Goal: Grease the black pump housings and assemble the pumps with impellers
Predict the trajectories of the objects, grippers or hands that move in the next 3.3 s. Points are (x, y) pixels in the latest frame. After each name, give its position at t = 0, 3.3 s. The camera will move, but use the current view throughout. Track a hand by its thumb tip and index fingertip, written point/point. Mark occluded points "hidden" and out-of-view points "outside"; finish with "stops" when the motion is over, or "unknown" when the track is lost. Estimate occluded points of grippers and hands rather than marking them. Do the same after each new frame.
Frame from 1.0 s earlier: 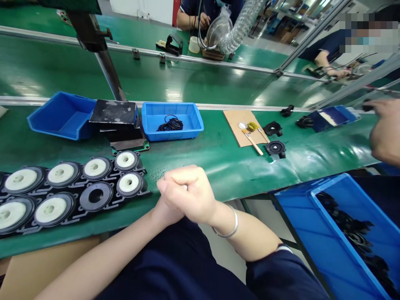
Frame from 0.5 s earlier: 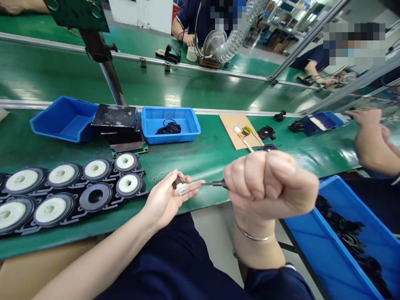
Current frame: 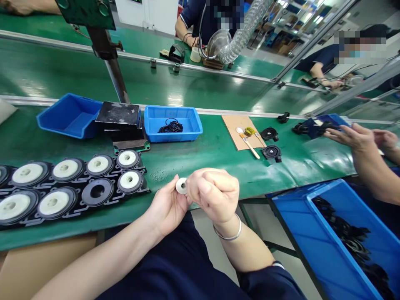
white impeller rotor: (182, 186) (173, 205)
left hand: (180, 177)/(187, 180) (190, 210)/(184, 202)
right hand: (195, 181)/(208, 202) (221, 198)/(257, 231)

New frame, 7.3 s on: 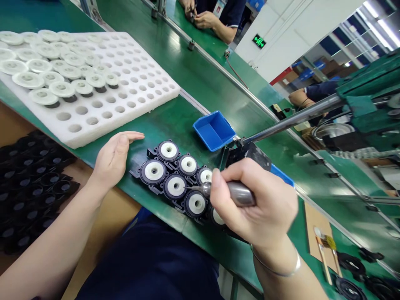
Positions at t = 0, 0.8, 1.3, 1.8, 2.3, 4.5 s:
gray-handled metal tool: (230, 193) (200, 181) (179, 161) (157, 165) (209, 139) hidden
right hand: (212, 173)/(223, 191) (185, 170)/(196, 182) (164, 150)/(175, 163) (147, 158)/(156, 163) (182, 123)/(199, 145) outside

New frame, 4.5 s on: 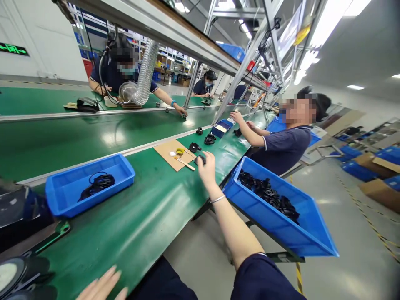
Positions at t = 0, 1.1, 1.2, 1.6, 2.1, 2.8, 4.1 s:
black pump housing with white shaft: (199, 132) (199, 132) (199, 132) (199, 132) (199, 132) (199, 135) (176, 180)
black pump housing with white shaft: (210, 139) (210, 139) (210, 139) (210, 139) (209, 143) (207, 150) (207, 150)

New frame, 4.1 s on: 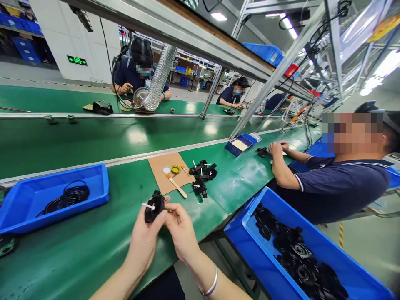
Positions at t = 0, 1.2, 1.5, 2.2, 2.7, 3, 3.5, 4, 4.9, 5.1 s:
flat wooden-handled brush: (177, 187) (165, 183) (176, 158) (169, 162) (175, 159) (181, 163) (178, 162) (168, 164) (133, 195) (133, 195)
black pump housing with white shaft: (154, 208) (127, 215) (125, 218) (130, 220) (133, 219) (133, 218) (132, 218) (129, 214) (122, 232) (122, 233)
left hand: (165, 209)/(161, 199) (124, 210)/(127, 205) (113, 206)/(128, 204) (120, 208)/(132, 200) (122, 208)/(132, 200) (123, 209)/(133, 204) (123, 207)/(133, 203) (121, 206)/(130, 199) (111, 218)/(131, 220) (110, 218)/(132, 221)
right hand: (162, 213)/(161, 210) (169, 189)/(167, 184) (179, 160)/(172, 158) (166, 160)/(169, 163) (173, 154)/(177, 158) (179, 158)/(185, 158) (177, 157)/(181, 158) (167, 160)/(171, 159) (134, 194)/(142, 188) (133, 194)/(141, 188)

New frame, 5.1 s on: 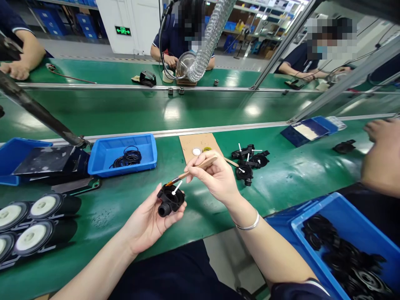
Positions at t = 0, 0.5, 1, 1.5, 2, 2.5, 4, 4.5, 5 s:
flat wooden-handled brush: (191, 171) (190, 171) (197, 177) (201, 180) (203, 185) (200, 191) (268, 172) (199, 190) (204, 174)
black pump housing with white shaft: (171, 200) (170, 200) (171, 202) (170, 200) (169, 198) (165, 202) (125, 184) stops
black pump housing with white shaft: (244, 173) (244, 173) (244, 173) (244, 173) (244, 173) (244, 173) (248, 178) (176, 202) (165, 205)
left hand: (163, 186)/(182, 193) (164, 186)/(182, 194) (164, 188)/(177, 190) (167, 195)/(171, 183) (172, 210)/(162, 179) (164, 211)/(164, 198) unknown
right hand: (192, 169)/(199, 165) (190, 173)/(196, 168) (192, 178)/(197, 176) (193, 180)/(200, 179) (192, 188)/(201, 182) (195, 189)/(205, 181) (265, 179)/(259, 170) (201, 199)/(192, 186) (207, 175)/(209, 170)

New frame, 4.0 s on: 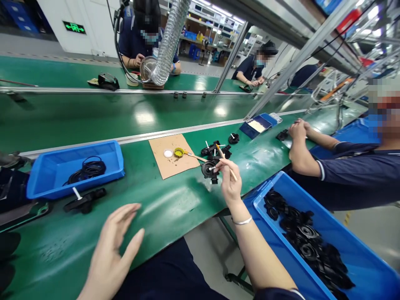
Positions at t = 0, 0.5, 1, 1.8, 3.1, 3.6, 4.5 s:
flat wooden-handled brush: (226, 162) (165, 189) (168, 172) (160, 181) (156, 184) (160, 188) (162, 188)
black pump housing with white shaft: (210, 170) (146, 205) (135, 212) (141, 217) (138, 217) (140, 219) (136, 216)
right hand: (224, 168)/(219, 161) (168, 197)/(157, 186) (171, 173)/(172, 168) (161, 183)/(168, 174) (154, 188)/(160, 180) (155, 191)/(161, 186) (156, 194)/(165, 188)

